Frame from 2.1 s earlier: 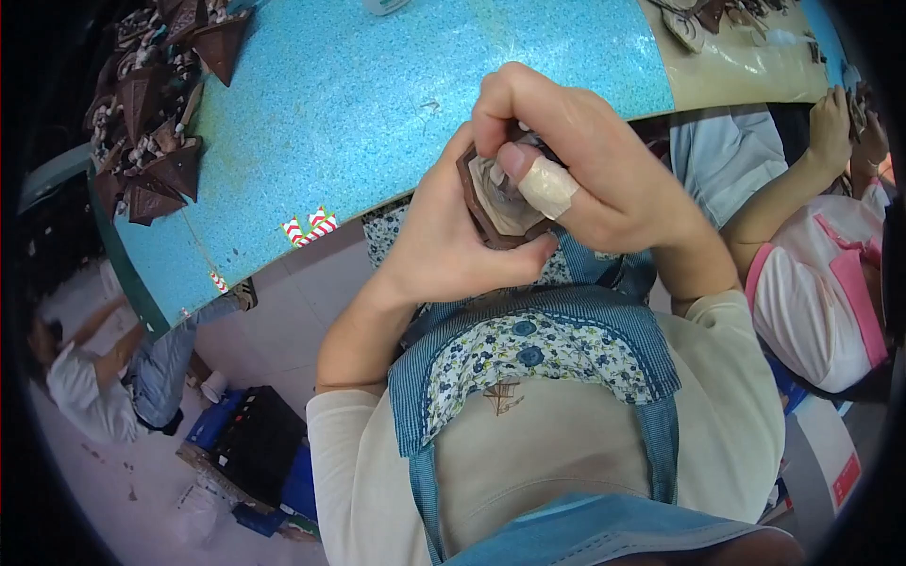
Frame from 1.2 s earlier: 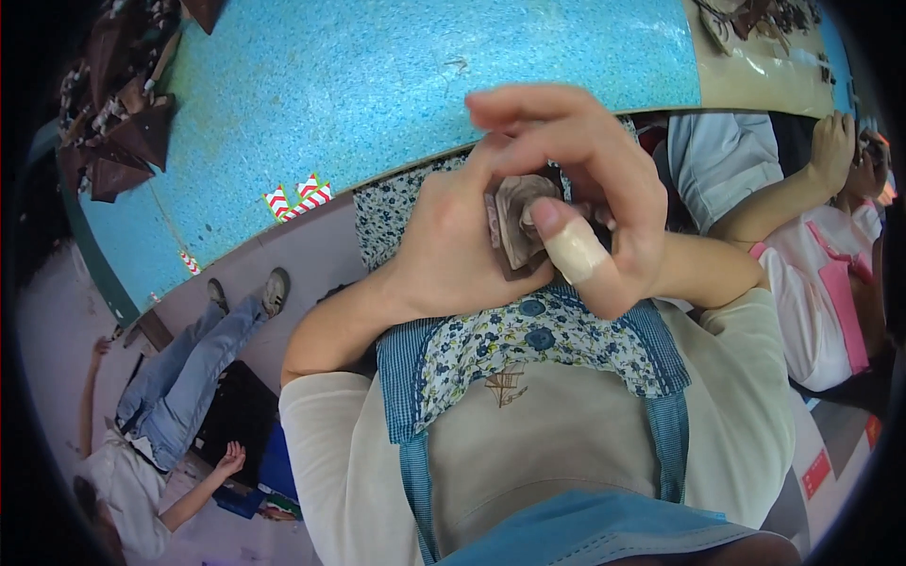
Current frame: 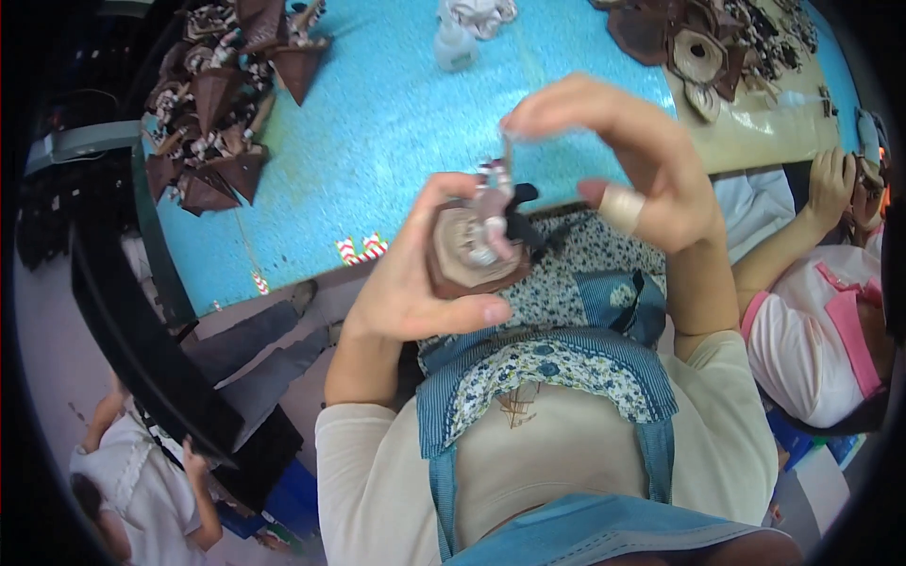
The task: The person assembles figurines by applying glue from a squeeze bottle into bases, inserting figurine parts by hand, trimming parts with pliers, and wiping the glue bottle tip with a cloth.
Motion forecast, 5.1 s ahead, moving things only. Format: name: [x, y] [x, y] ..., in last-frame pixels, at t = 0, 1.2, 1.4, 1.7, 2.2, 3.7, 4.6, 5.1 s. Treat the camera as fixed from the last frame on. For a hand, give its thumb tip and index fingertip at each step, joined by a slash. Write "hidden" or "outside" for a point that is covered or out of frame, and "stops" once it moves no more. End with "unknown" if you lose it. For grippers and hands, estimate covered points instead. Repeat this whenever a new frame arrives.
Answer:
translucent glue squeeze bottle: [454, 47] [623, 98] [651, 122] [659, 174] [621, 237] [598, 174] [579, 197] [593, 187]
brown pyramid base with beige top: [474, 250] outside stops
small painted figurine: [498, 209] outside stops
brown pyramid base with beige top: hidden [445, 41] [476, 176] [491, 203] [516, 233] [434, 186] [442, 192] [429, 189]
left hand: [509, 322]/[486, 187] [460, 84]/[427, 35] [511, 222]/[460, 169] [546, 258]/[487, 150] [571, 285]/[525, 186] [486, 208]/[400, 134] [481, 210]/[407, 144] [485, 197]/[396, 146]
right hand: [575, 206]/[517, 171] [615, 111]/[625, 56] [643, 137]/[636, 96] [644, 199]/[654, 137] [596, 286]/[619, 210] [596, 198]/[586, 142] [592, 223]/[571, 170] [596, 209]/[584, 154]

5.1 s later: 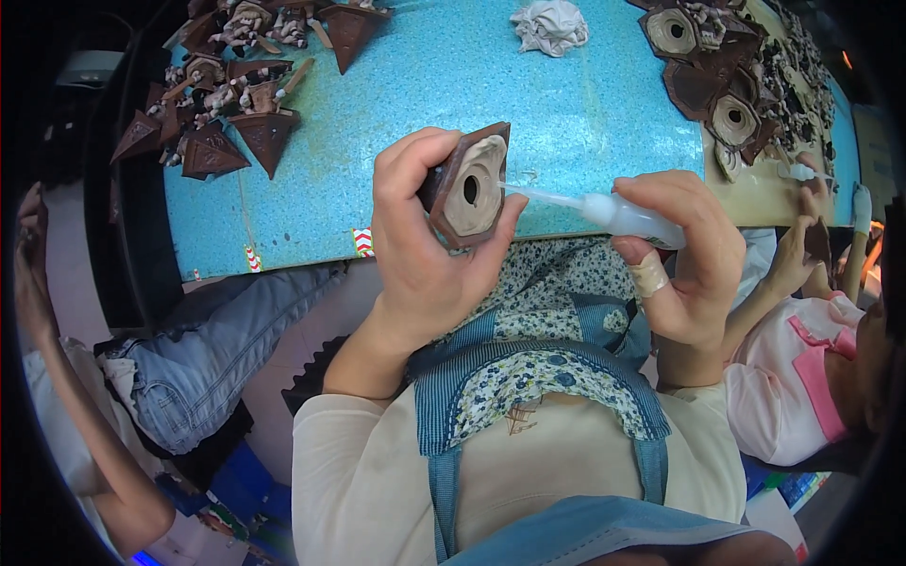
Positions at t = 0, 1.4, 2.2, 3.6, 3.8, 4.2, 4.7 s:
translucent glue squeeze bottle: [631, 219] [569, 94] stops
brown pyramid base with beige top: [470, 187] [501, 226] [563, 253] [530, 240] [556, 251] [553, 254] [554, 276]
small painted figurine: hidden hidden hidden [654, 249] [639, 255] [570, 271] [539, 312]
left hand: [517, 206]/[453, 137] [548, 265]/[472, 160] [592, 297]/[556, 204] [575, 305]/[539, 192] [590, 299]/[566, 200] [583, 300]/[566, 208] [590, 323]/[580, 227]
right hand: [623, 240]/[629, 188] [583, 130]/[598, 81] [733, 35]/outside [645, 267]/[639, 209] [611, 279]/[630, 225] [597, 276]/[589, 248] [582, 313]/[583, 289]

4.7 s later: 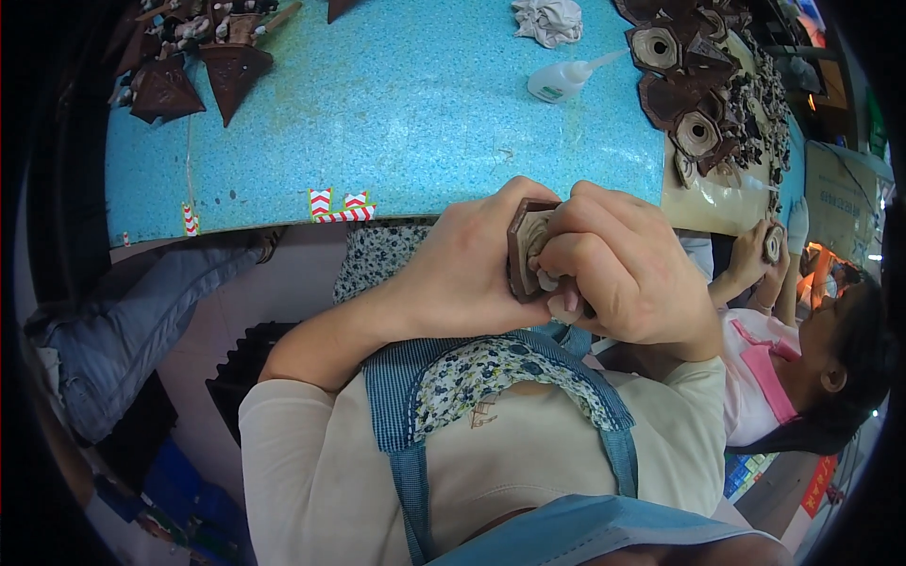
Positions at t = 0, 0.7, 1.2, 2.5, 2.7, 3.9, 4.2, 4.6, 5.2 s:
translucent glue squeeze bottle: [559, 81] [559, 81] [559, 81] [632, 160] [617, 170] [620, 236] [606, 231] [615, 242] [587, 220]
crumpled white cloth: [546, 18] [546, 18] [546, 18] [594, 60] [592, 92] [581, 113] [560, 118] [551, 88] [452, 29]
brown pyramid base with beige top: [534, 250] [535, 246] [524, 254] outside stops
small painted figurine: [558, 272] [561, 273] [547, 244] outside stops
left hand: [562, 303]/[559, 205] [563, 306]/[570, 210] [518, 329]/[571, 249] [597, 59]/[592, 36] [610, 112]/[606, 80] [582, 120]/[586, 100] [578, 123]/[583, 108] [542, 72]/[559, 69] [501, 46]/[504, 40]
right hand: [562, 289]/[570, 263] [562, 283]/[576, 259] [592, 256]/[557, 246] [621, 166]/[609, 136] [600, 188]/[600, 151] [636, 230]/[575, 215] [622, 220]/[555, 211] [631, 232]/[568, 222] [569, 235]/[567, 195]

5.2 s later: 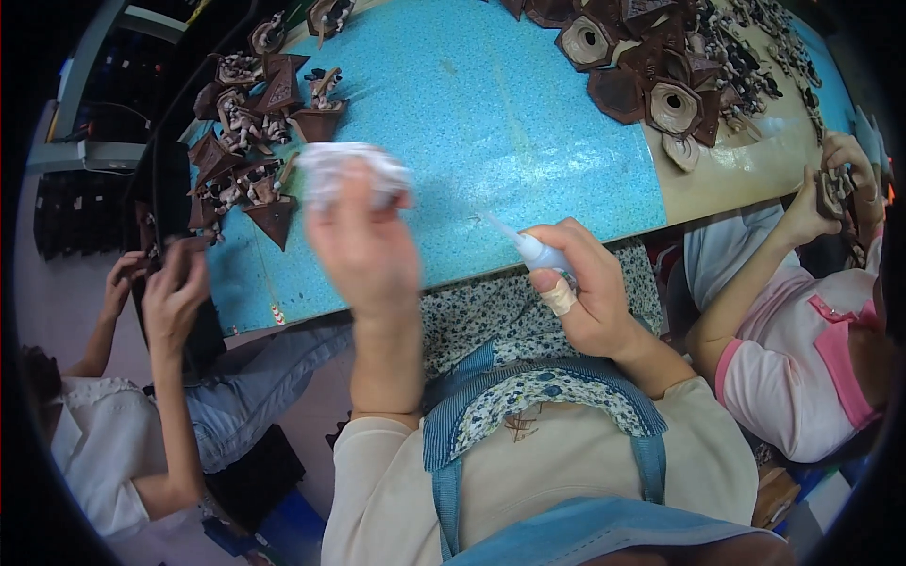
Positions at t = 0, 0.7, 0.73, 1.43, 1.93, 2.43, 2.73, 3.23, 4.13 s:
translucent glue squeeze bottle: [545, 258] [548, 275] [550, 275] [552, 285] [535, 294] [547, 289] [535, 294] [551, 295] [540, 287]
crumpled white cloth: [354, 174] [356, 186] [376, 186] [411, 200] [393, 210] [464, 239] [438, 236] [424, 269] [431, 282]
left hand: [384, 171]/[394, 158] [378, 183]/[396, 163] [380, 187]/[400, 164] [397, 193]/[427, 181] [424, 202]/[433, 192] [477, 244]/[484, 215] [461, 242]/[467, 222] [479, 265]/[472, 239] [485, 270]/[490, 256]
right hand: [534, 275]/[529, 239] [541, 287]/[522, 256] [548, 285]/[522, 259] [571, 281]/[517, 277] [550, 288]/[503, 287] [569, 279]/[514, 284] [545, 292]/[500, 286] [571, 289]/[518, 288] [533, 310]/[521, 269]

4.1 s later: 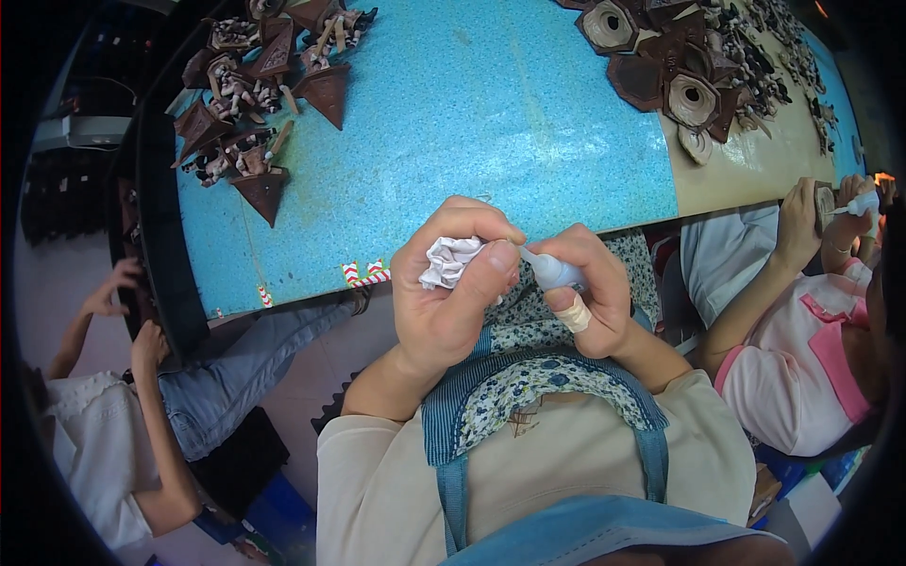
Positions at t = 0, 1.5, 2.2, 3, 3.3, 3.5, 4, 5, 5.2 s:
translucent glue squeeze bottle: [555, 272] [552, 272] [558, 259] [561, 258] [562, 259] [565, 256] [565, 241] [649, 195] [653, 191]
crumpled white cloth: [452, 262] [449, 255] [460, 262] [461, 271] [450, 267] [443, 265] [452, 236] [394, 11] [394, 11]
brown pyramid base with beige top: [609, 25] [609, 25] [609, 25] [609, 25] [609, 25] [609, 25] [609, 25] [611, 27] [584, 46]
left hand: [505, 250]/[511, 235] [467, 236]/[476, 219] [521, 248]/[518, 222] [524, 255]/[523, 232] [488, 240]/[489, 222] [482, 238]/[480, 228] [493, 240]/[474, 203] [603, 28]/[624, 3] [574, 36]/[587, 19]
right hand: [547, 295]/[535, 252] [550, 295]/[527, 255] [542, 279]/[542, 236] [541, 279]/[545, 234] [545, 280]/[546, 234] [550, 276]/[549, 232] [555, 264]/[550, 220] [640, 210]/[640, 171] [651, 206]/[646, 170]

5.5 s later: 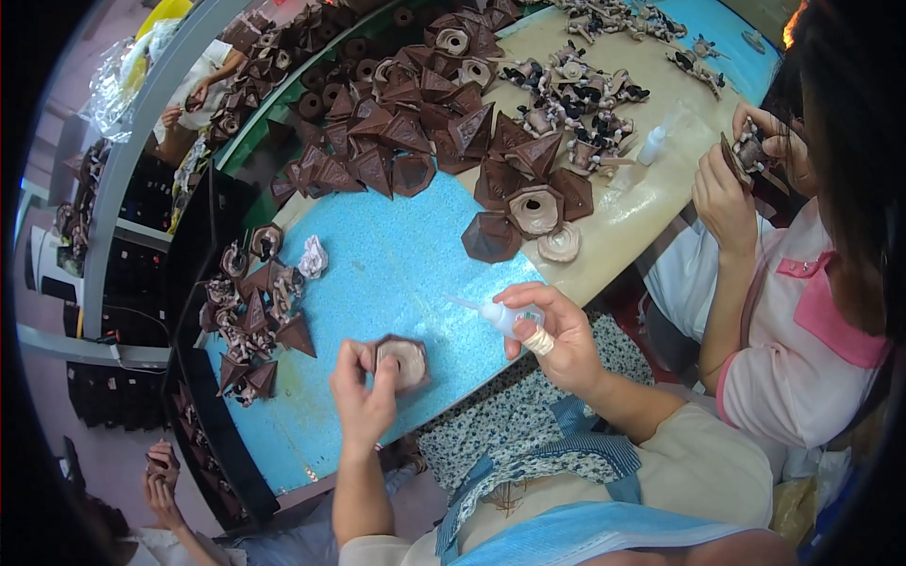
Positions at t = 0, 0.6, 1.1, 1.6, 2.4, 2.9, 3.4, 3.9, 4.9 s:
translucent glue squeeze bottle: [512, 317] [493, 343] [462, 364] [447, 403] [447, 404] [465, 342] [403, 270] [397, 278] [397, 278]
brown pyramid base with beige top: [401, 364] [431, 400] [440, 390] [447, 398] [445, 398] [424, 396] [351, 410] [391, 376] [419, 407]
left hand: [390, 362]/[378, 359] [461, 421]/[424, 375] [469, 416]/[426, 362] [475, 427]/[435, 367] [473, 429]/[434, 369] [452, 416]/[399, 374] [383, 408]/[310, 399] [429, 377]/[347, 373] [465, 415]/[399, 375]
right hand: [520, 328]/[507, 305] [504, 350]/[495, 318] [478, 381]/[481, 323] [461, 426]/[460, 380] [460, 423]/[457, 383] [479, 356]/[488, 313] [415, 288]/[401, 261] [603, 147]/[597, 108] [461, 386]/[453, 364]

